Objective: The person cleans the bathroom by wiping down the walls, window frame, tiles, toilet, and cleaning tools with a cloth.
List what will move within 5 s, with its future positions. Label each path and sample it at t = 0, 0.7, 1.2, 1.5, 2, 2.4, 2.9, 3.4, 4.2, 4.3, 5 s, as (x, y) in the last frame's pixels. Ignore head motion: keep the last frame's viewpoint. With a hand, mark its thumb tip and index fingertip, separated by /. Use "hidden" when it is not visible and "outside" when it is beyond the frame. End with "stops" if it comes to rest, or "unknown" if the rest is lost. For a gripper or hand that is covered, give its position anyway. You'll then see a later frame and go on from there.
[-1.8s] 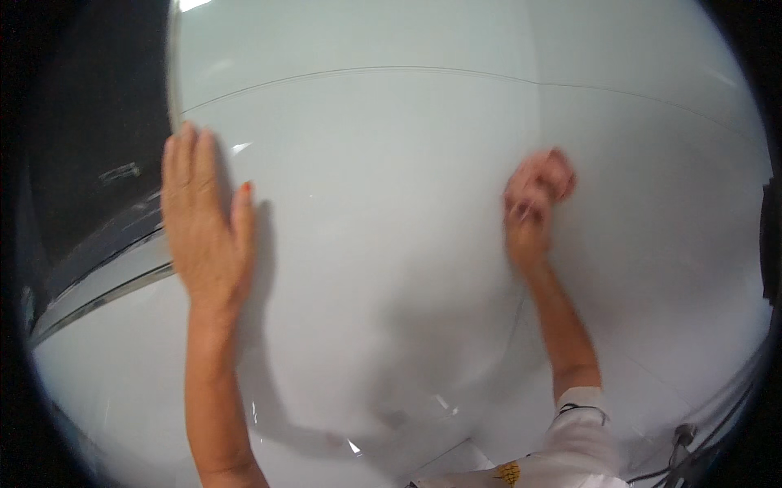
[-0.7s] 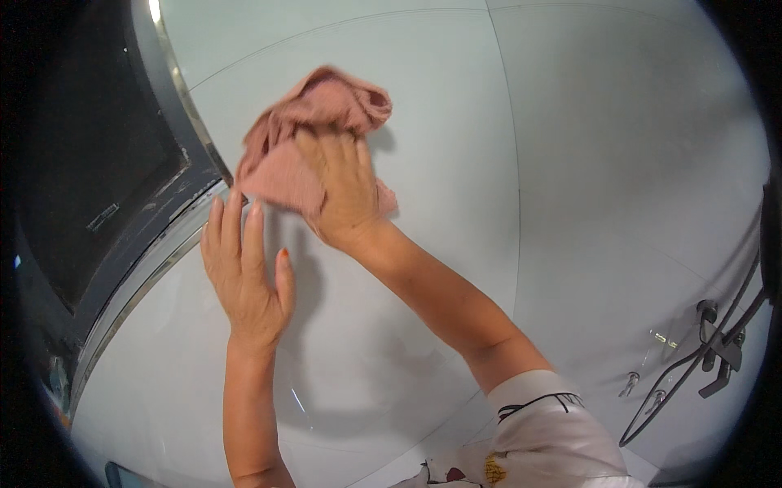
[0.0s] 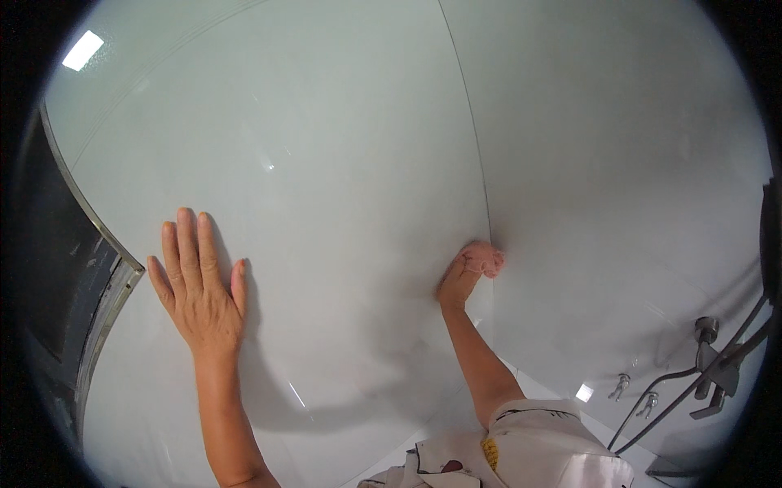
pink cloth: (481, 260) (431, 7) (294, 207) (156, 339) (195, 431) (372, 313) (518, 217) (506, 300) (481, 308) (480, 330) (395, 308)
right hand: (461, 253)/(465, 247) (386, 29)/(397, 14) (256, 261)/(258, 236) (167, 384)/(151, 365) (211, 441)/(195, 435) (353, 331)/(344, 323) (492, 224)/(489, 226) (500, 289)/(503, 284) (466, 306)/(464, 298) (470, 322)/(470, 315) (367, 316)/(373, 300)

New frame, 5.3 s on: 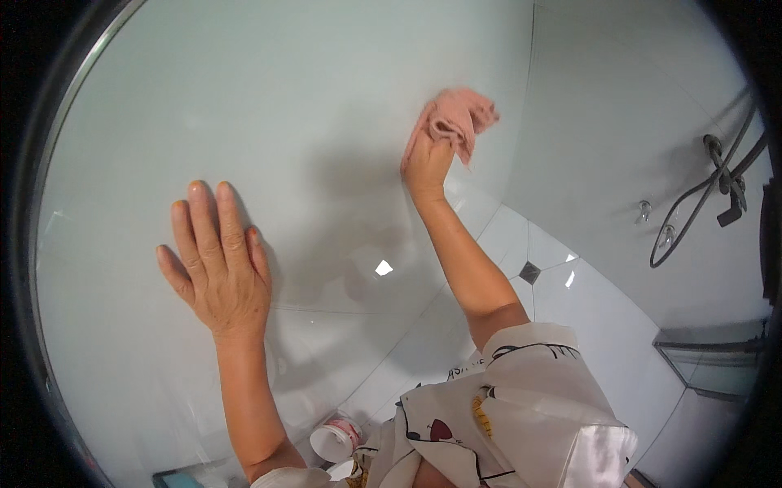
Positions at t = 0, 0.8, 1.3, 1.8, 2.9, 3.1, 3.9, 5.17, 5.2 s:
pink cloth: (455, 121) (468, 147) (257, 220) (222, 165) (47, 252) (48, 329) (74, 158) outside outside
left hand: (243, 223)/(221, 180) (256, 221)/(233, 182) (233, 308)/(194, 284) (172, 362)/(126, 350) (98, 356)/(61, 363) (98, 360)/(60, 374) (83, 381)/(69, 371) unknown
right hand: (421, 125)/(416, 126) (444, 149)/(439, 142) (239, 295)/(226, 285) (227, 201)/(225, 182) (52, 288)/(65, 249) (53, 348)/(62, 334) (75, 167)/(113, 116) outside outside

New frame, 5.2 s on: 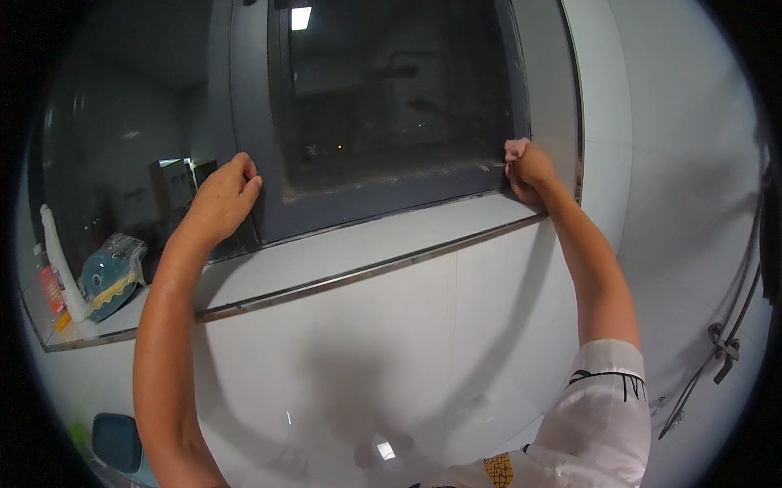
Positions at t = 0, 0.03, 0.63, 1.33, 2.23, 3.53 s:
pink cloth: (517, 165) (515, 165) (353, 189) (419, 177) (512, 161) (443, 213)
left hand: (256, 174)/(246, 174) (257, 174)/(247, 175) (261, 171)/(257, 170) (259, 184)/(253, 183) (244, 176)/(242, 146) (358, 143)/(336, 99)
right hand: (510, 154)/(510, 155) (508, 155)/(508, 156) (304, 205)/(301, 189) (423, 178)/(413, 159) (510, 149)/(521, 143) (378, 160)/(368, 128)

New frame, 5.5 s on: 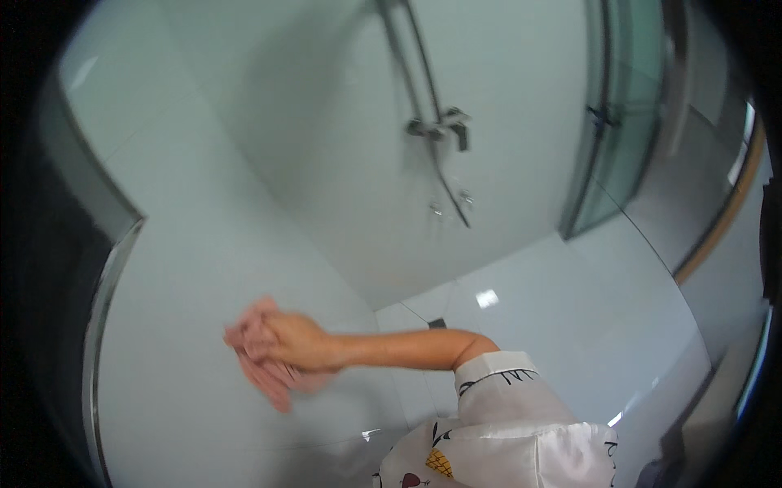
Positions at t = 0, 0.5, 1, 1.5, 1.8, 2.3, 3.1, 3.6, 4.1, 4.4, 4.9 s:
pink cloth: (265, 351) (337, 437) (338, 465) hidden hidden hidden hidden hidden (66, 386) (76, 400) (132, 459)
left hand: outside (353, 446)/(303, 437) outside unknown
right hand: (229, 367)/(227, 353) (340, 441)/(325, 434) (326, 465)/(304, 462) unknown

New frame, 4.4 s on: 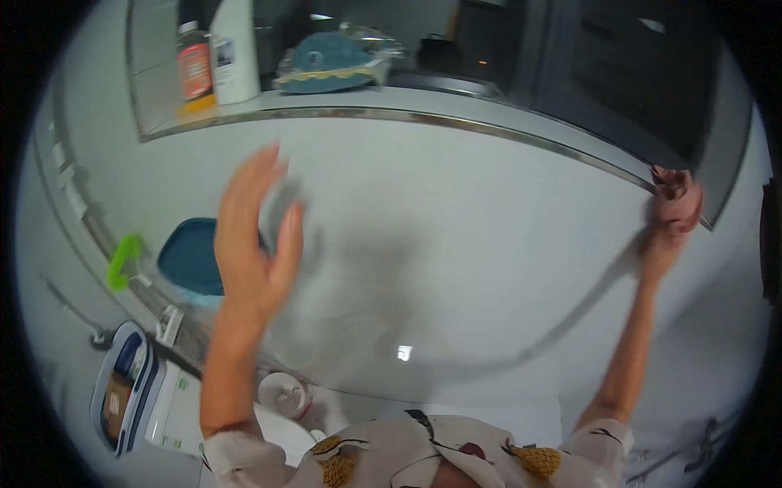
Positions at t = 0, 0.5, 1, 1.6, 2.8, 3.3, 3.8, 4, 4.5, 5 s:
pink cloth: (676, 200) (630, 229) (313, 169) (285, 213) (387, 200) (400, 346) (497, 229) (547, 210) (491, 326) (540, 316)
left hand: (299, 201)/(287, 155) (371, 235)/(358, 205) (380, 250)/(370, 225) (367, 316)/(354, 292) (394, 211)/(386, 189) (407, 346)/(406, 342) (493, 240)/(501, 224) (533, 220)/(543, 199) (498, 327)/(498, 328) (541, 312)/(539, 310)
right hand: (667, 209)/(678, 190) (627, 228)/(623, 210) (332, 188)/(305, 164) (320, 216)/(294, 200) (435, 225)/(424, 192) (431, 352)/(416, 342) (548, 245)/(543, 229) (582, 228)/(590, 208) (510, 337)/(509, 330) (557, 322)/(554, 312)

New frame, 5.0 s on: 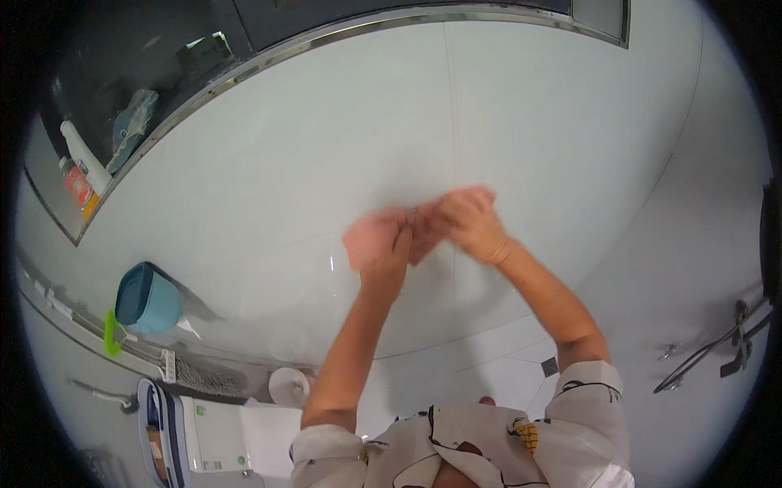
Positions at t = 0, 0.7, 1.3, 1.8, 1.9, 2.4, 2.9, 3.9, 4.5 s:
pink cloth: (413, 227) (428, 244) (389, 270) (213, 313) (207, 329) (285, 319) (400, 288) (537, 329) (626, 253)
left hand: (404, 222)/(403, 221) (412, 247)/(418, 243) (389, 272)/(382, 269) (205, 324)/(212, 307) (204, 317)/(205, 310) (288, 320)/(294, 319) (406, 295)/(407, 298) (550, 300)/(550, 290) (486, 200)/(502, 179)
right hand: (449, 226)/(434, 216) (456, 239)/(446, 234) (404, 261)/(386, 265) (218, 310)/(203, 313) (217, 312)/(204, 315) (296, 324)/(283, 326) (405, 300)/(392, 299) (534, 315)/(525, 304) (630, 246)/(628, 244)

